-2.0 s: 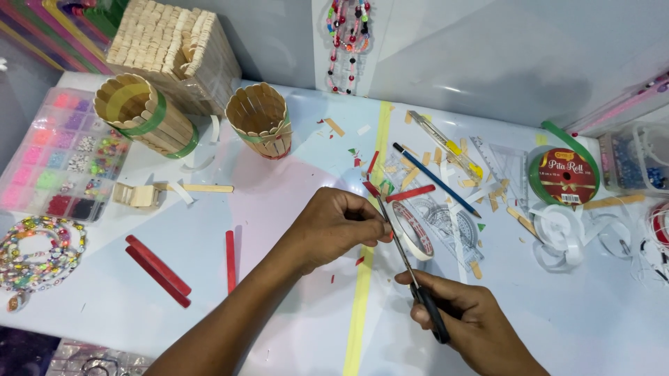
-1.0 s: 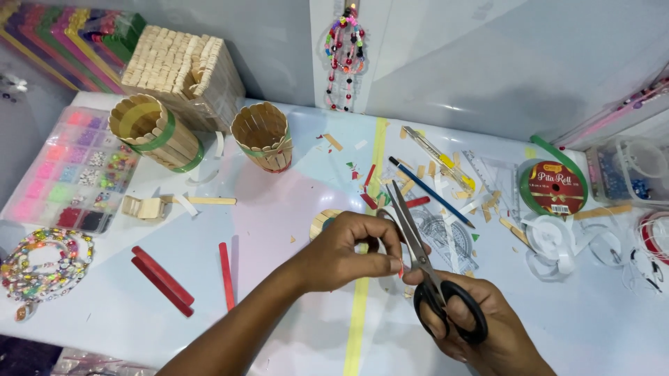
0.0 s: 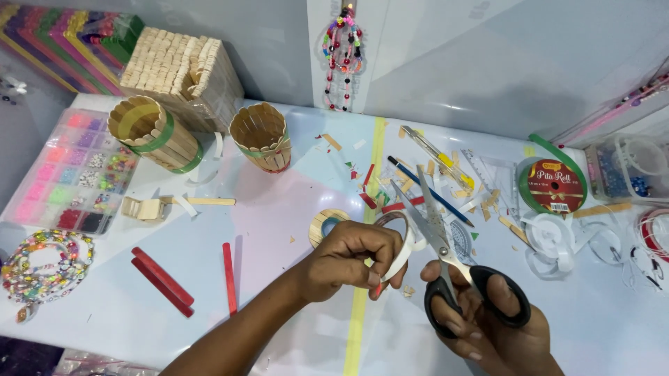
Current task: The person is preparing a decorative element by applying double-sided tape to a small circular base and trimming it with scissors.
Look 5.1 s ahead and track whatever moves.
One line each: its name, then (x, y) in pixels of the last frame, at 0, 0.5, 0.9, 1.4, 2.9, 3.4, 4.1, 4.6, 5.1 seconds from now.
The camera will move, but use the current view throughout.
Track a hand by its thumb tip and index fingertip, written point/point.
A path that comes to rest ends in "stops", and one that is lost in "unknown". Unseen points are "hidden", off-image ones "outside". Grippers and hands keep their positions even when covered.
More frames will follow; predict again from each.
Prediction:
black-handled scissors: (448, 257) (479, 233) (464, 230) (432, 203) stops
double-sided tape roll: (391, 243) (379, 221) (375, 212) (366, 197) (415, 209) (419, 211) (421, 211) (427, 212) (427, 212)
small red decorative piece: (378, 288) (379, 263) (392, 251) (386, 235) (398, 223) (399, 221) (394, 217) (400, 214) (401, 214)
left hand: (373, 285)/(370, 283) (371, 257)/(364, 257) (385, 247)/(380, 253) (379, 228)/(375, 240) (393, 225)/(391, 227) (397, 225)/(394, 220) (390, 222)/(386, 221) (397, 222)/(399, 211) (395, 218)/(396, 218)
right hand: (495, 280)/(422, 274) (475, 268)/(477, 231) (463, 249)/(461, 241) (385, 244)/(391, 244) (404, 230)/(401, 227) (409, 223)/(405, 227) (400, 224)/(396, 232) (404, 221)/(397, 223) (412, 217)/(408, 211)

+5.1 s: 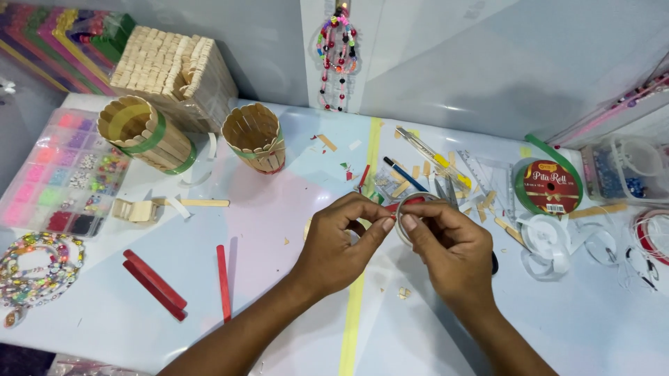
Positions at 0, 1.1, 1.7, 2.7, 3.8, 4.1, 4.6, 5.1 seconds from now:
black-handled scissors: (453, 201) (453, 201) (459, 231) (456, 272) (419, 276) (420, 276) (432, 278) (476, 233)
double-sided tape roll: (422, 214) (426, 214) (399, 226) stops
small red decorative piece: (396, 216) (394, 216) (375, 212) (380, 228) (389, 248) (389, 248) (389, 247) (383, 210)
left hand: (390, 221)/(392, 221) (389, 223)/(394, 220) (370, 211)/(374, 218) (379, 231)/(373, 236) (388, 253)/(389, 252) (388, 254)/(388, 252) (387, 248)/(384, 252) (375, 214)/(384, 217)
right hand: (407, 219)/(403, 213) (404, 212)/(395, 217) (464, 273)/(469, 241) (464, 305)/(456, 261) (432, 314)/(413, 277) (432, 313)/(413, 278) (436, 307)/(419, 274) (485, 267)/(492, 246)

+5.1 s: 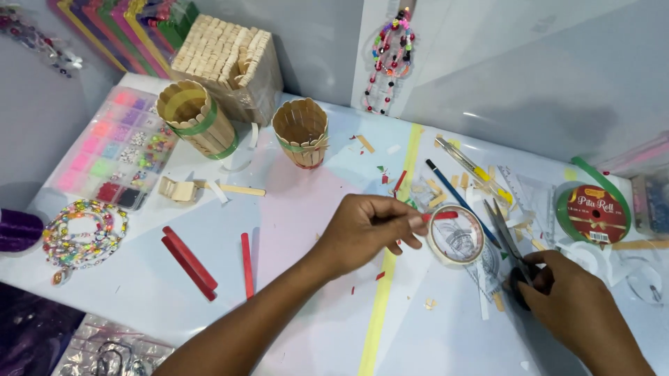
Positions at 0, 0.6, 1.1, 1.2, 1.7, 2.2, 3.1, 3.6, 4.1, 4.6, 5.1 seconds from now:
black-handled scissors: (513, 252) (540, 264) stops
small red decorative piece: (425, 217) (424, 212) (410, 197) (410, 195) (409, 198) (419, 196) (407, 200) (409, 202) (410, 191) (408, 198) (403, 206)
left hand: (417, 220)/(425, 225) (418, 216)/(421, 213) (403, 204)/(408, 199) (401, 201)/(408, 197) (407, 201)/(411, 194) (404, 197)/(404, 180) (403, 197)/(403, 201) (404, 200)/(399, 210) (402, 195)/(408, 191) (397, 194)/(403, 195) (402, 203)/(405, 212)
right hand: (519, 288)/(527, 267) (429, 215)/(428, 214) (422, 186)/(415, 200) (423, 180)/(415, 197) (416, 190)/(414, 196) (431, 188)/(429, 186) (407, 203)/(417, 200) (406, 206)/(422, 205) (415, 198)/(435, 204) (419, 197)/(417, 192) (412, 202)/(410, 210)

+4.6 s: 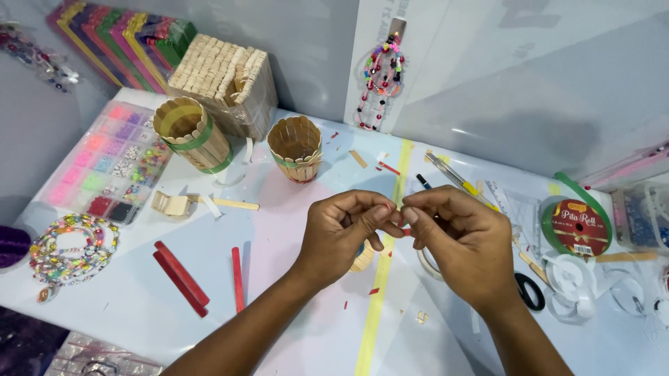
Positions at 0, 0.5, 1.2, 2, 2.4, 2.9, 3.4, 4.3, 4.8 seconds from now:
small red decorative piece: (397, 214) (393, 221) (400, 212) (392, 209) (389, 211) (384, 203) (382, 203) (391, 213) (387, 209)
yellow utility knife: (460, 180) (460, 180) (460, 180) (462, 177) (457, 172) (453, 170) (424, 218) (432, 225) (435, 222)
left hand: (386, 209)/(393, 211) (391, 218)/(395, 227) (384, 200)/(393, 226) (389, 207)/(389, 210) (385, 209)/(385, 209) (377, 203)/(380, 205) (377, 205)/(378, 204) (388, 214)/(387, 215) (384, 208)/(383, 210)
right hand: (408, 213)/(406, 208) (401, 217)/(400, 225) (414, 205)/(408, 208) (465, 180)/(466, 167) (463, 182)/(464, 175) (459, 177)/(445, 167) (412, 218)/(395, 202) (405, 217)/(391, 212) (408, 213)/(396, 200)

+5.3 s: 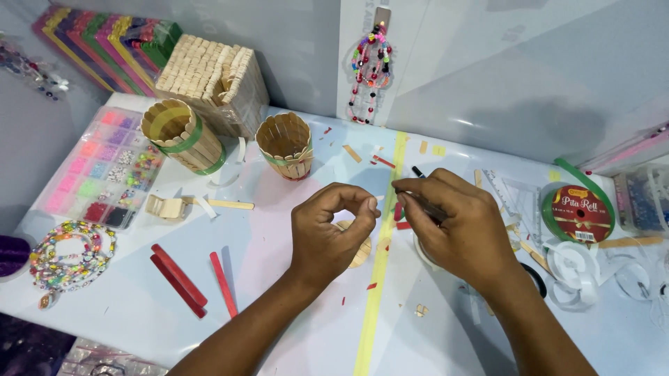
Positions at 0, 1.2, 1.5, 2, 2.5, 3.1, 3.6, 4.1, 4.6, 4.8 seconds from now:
small red decorative piece: (376, 201) (387, 211) (388, 210) (386, 204) (389, 203) (375, 196) (378, 203) stops
left hand: (370, 198)/(371, 203) (381, 212)/(380, 214) (382, 209)/(384, 207) (383, 207)/(386, 197) (387, 206)/(392, 199) (372, 204)/(376, 199) (375, 209)/(379, 204) (374, 212)/(378, 207) stops
right hand: (407, 196)/(396, 190) (398, 215)/(395, 213) (396, 224)/(390, 223) (395, 209)/(391, 208) (394, 199)/(390, 200) (417, 203)/(403, 182) (401, 211)/(393, 195) (413, 200)/(405, 186) (412, 200)/(404, 187) (402, 206)/(394, 193)

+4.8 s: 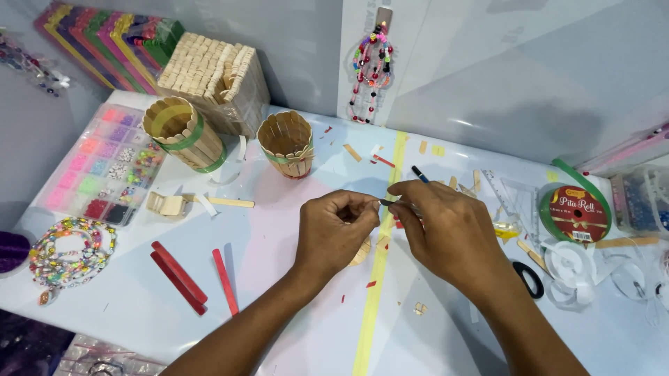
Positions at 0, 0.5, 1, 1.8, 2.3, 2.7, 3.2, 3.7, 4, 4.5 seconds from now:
yellow utility knife: (418, 210) (419, 210) (424, 206) (462, 186) (481, 203) (508, 226) (508, 226) (508, 226) (508, 226) (456, 190)
left hand: (376, 210)/(378, 208) (375, 211)/(379, 208) (374, 211)/(378, 207) (367, 202)/(373, 199) (379, 205)/(391, 205) (383, 206)/(393, 210) (383, 202)/(385, 200) (381, 200)/(389, 198) (383, 201)/(384, 201) (376, 196)/(383, 197)
right hand: (402, 204)/(395, 192) (401, 205)/(395, 191) (411, 200)/(403, 187) (446, 181)/(444, 172) (408, 202)/(399, 190) (387, 216)/(382, 203) (394, 208)/(385, 200) (388, 203)/(384, 194) (384, 201)/(383, 189) (450, 194)/(448, 182)

